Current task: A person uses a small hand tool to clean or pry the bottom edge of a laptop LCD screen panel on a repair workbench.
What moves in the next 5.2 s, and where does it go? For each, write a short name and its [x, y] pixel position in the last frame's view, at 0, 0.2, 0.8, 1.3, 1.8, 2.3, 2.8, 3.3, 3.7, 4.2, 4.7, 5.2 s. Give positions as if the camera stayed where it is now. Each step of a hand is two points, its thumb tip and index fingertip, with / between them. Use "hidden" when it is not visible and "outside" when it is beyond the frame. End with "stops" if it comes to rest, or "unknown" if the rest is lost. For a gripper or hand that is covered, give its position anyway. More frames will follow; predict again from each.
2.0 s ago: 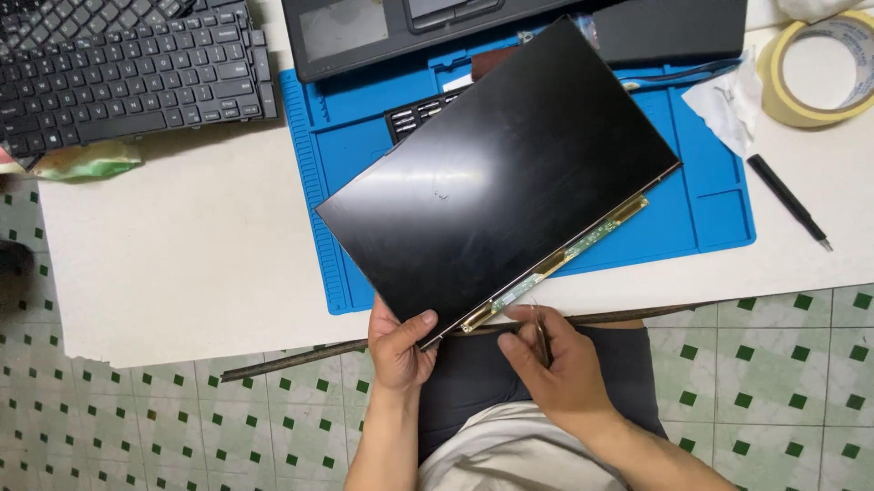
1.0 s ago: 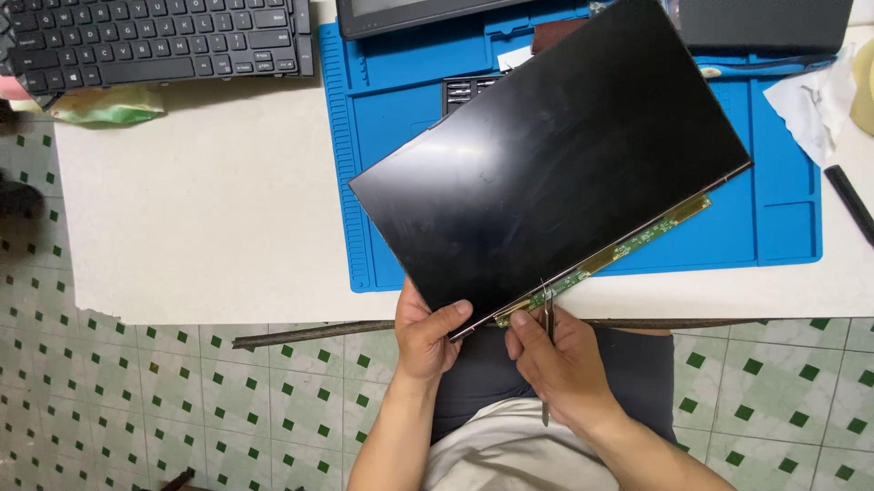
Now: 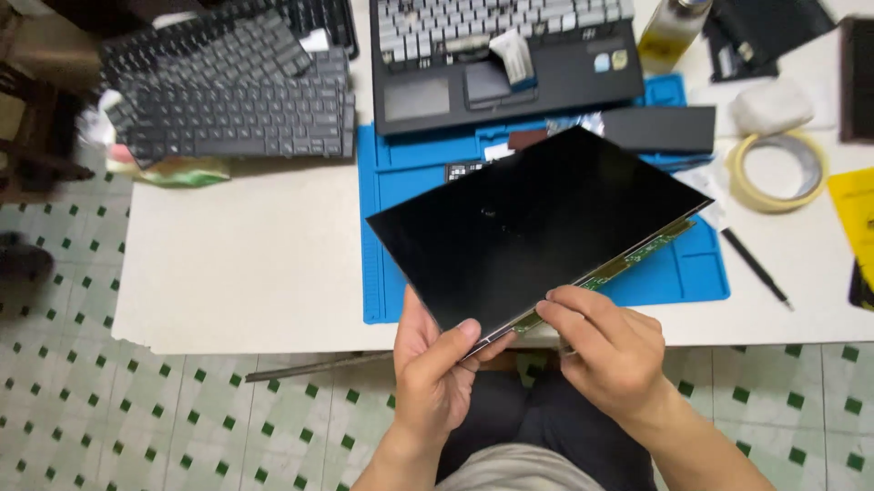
black laptop LCD panel: [534, 226] [536, 228] [531, 229] [521, 232] [518, 230] [521, 229] [524, 233] [514, 233] [512, 228] stops
curved metal tweezers: [566, 338] [578, 316] [535, 359] [517, 390] [513, 386] [549, 380] [560, 375] [534, 366] [529, 365] [522, 355] stops
left hand: [474, 324]/[440, 256] [467, 337]/[399, 242] [463, 317]/[437, 265] [467, 337]/[420, 287] [466, 333]/[432, 280] [465, 331]/[430, 278] [467, 335]/[434, 284] [451, 332]/[425, 284] [443, 326]/[420, 279] stops
right hand: [589, 318]/[546, 306] [587, 304]/[547, 293] [577, 320]/[527, 310] [512, 351]/[507, 338] [504, 348]/[501, 341] [516, 361]/[528, 360] [516, 366]/[518, 359] [538, 372]/[524, 346] [525, 369]/[526, 352] [521, 360]/[521, 355] [515, 358]/[514, 359] [513, 353]/[514, 364]

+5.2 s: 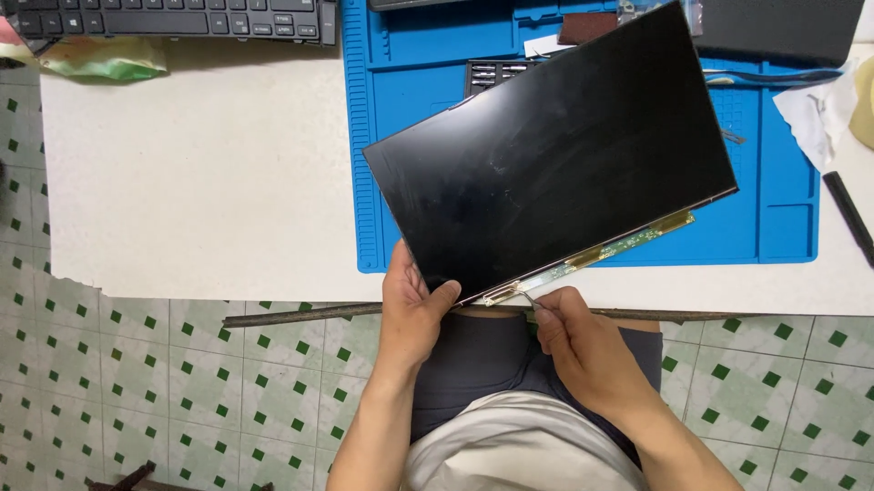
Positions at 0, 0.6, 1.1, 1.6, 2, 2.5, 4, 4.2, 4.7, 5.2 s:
black laptop LCD panel: [554, 161] [556, 162] [553, 181] [560, 194] [560, 194] [562, 192] [565, 197] stops
curved metal tweezers: [544, 314] [545, 312] [548, 331] [564, 345] [568, 341] [568, 336] [569, 332] [569, 332] [570, 333] [580, 340]
left hand: [459, 281]/[435, 220] [459, 278]/[438, 225] [463, 302]/[406, 253] [480, 329]/[405, 271] [483, 328]/[414, 269] [482, 325]/[416, 267] stops
right hand: [543, 315]/[540, 324] [540, 318]/[538, 327] [549, 334]/[538, 336] [563, 344]/[550, 359] [570, 347]/[559, 343] [575, 333]/[561, 354] [584, 338]/[562, 328] [586, 337]/[563, 332] [585, 337]/[564, 340] [589, 343]/[565, 330]

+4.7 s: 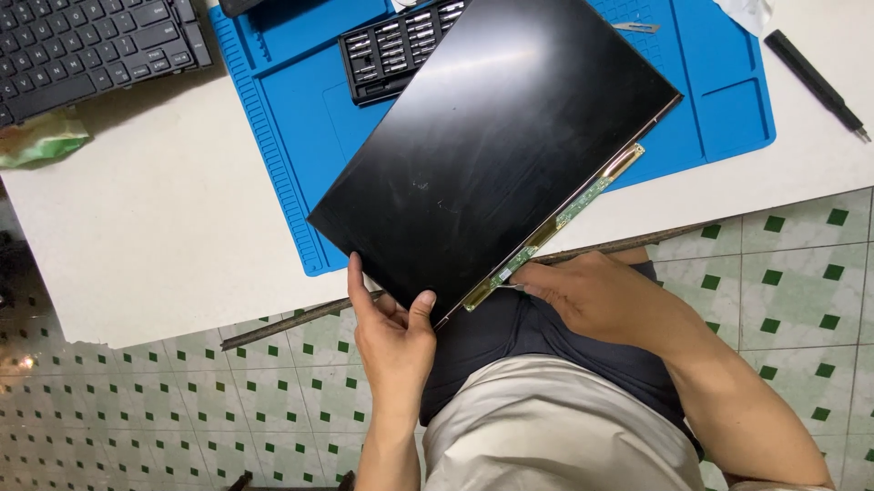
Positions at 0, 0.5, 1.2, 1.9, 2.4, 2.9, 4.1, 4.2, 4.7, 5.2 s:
black laptop LCD panel: [494, 147] [496, 146] [497, 145] [497, 145] [491, 148] [483, 129] [468, 110] stops
curved metal tweezers: [522, 286] [528, 291] [541, 282] [543, 285] [528, 291] [536, 289] [514, 264] stops
left hand: [425, 295]/[351, 256] [427, 296]/[353, 256] [441, 290]/[492, 278] [470, 278]/[475, 277] [477, 352]/[471, 360] [426, 298]/[447, 307] [421, 272]/[429, 300] [421, 273]/[430, 296] [425, 274]/[431, 296] [428, 275]/[439, 264]
right hand: [535, 287]/[518, 294] [534, 293]/[514, 285] [510, 279]/[521, 312] [508, 279]/[506, 290] [531, 304]/[522, 278] [541, 305]/[537, 283] [515, 278]/[522, 261] [520, 277]/[524, 260] [518, 269]/[528, 255] [512, 273]/[519, 259]

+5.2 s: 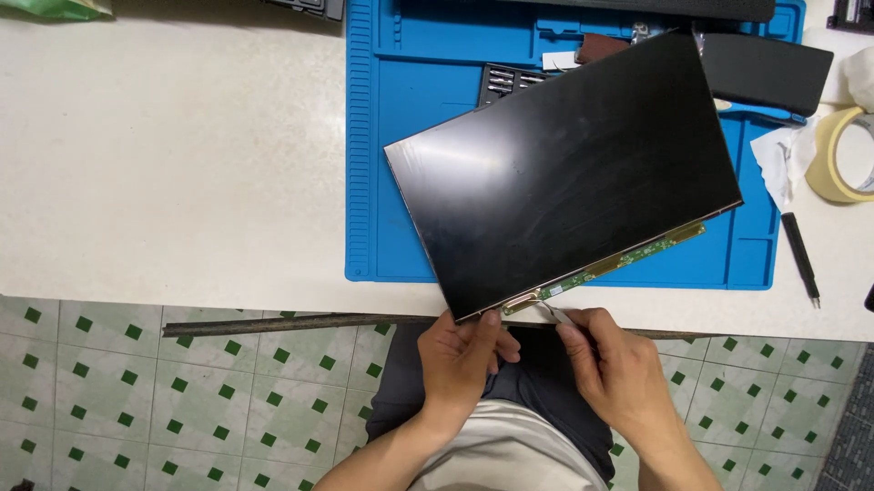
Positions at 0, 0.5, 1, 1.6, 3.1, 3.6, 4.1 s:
curved metal tweezers: [564, 319] [567, 324] [568, 314] [567, 310] [591, 309] [583, 315] [580, 313]
left hand: [494, 314]/[498, 305] [515, 318]/[524, 333] [514, 316]/[526, 340] [512, 316]/[523, 329] [511, 314]/[526, 340] stops
right hand: [566, 332]/[569, 320] [565, 330]/[570, 348] [571, 324]/[572, 310] [573, 324]/[572, 311] [595, 317]/[589, 306] [588, 325]/[583, 308] [588, 323]/[579, 307]

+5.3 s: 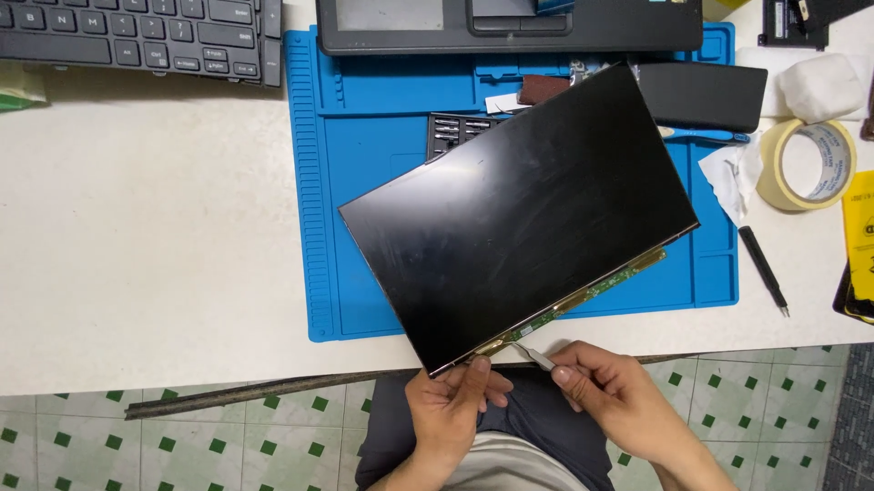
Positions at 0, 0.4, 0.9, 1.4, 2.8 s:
right hand: [554, 370]/[540, 381] [554, 373]/[545, 358] [552, 372]/[540, 379] [556, 372]/[540, 379] [554, 379]/[543, 396]

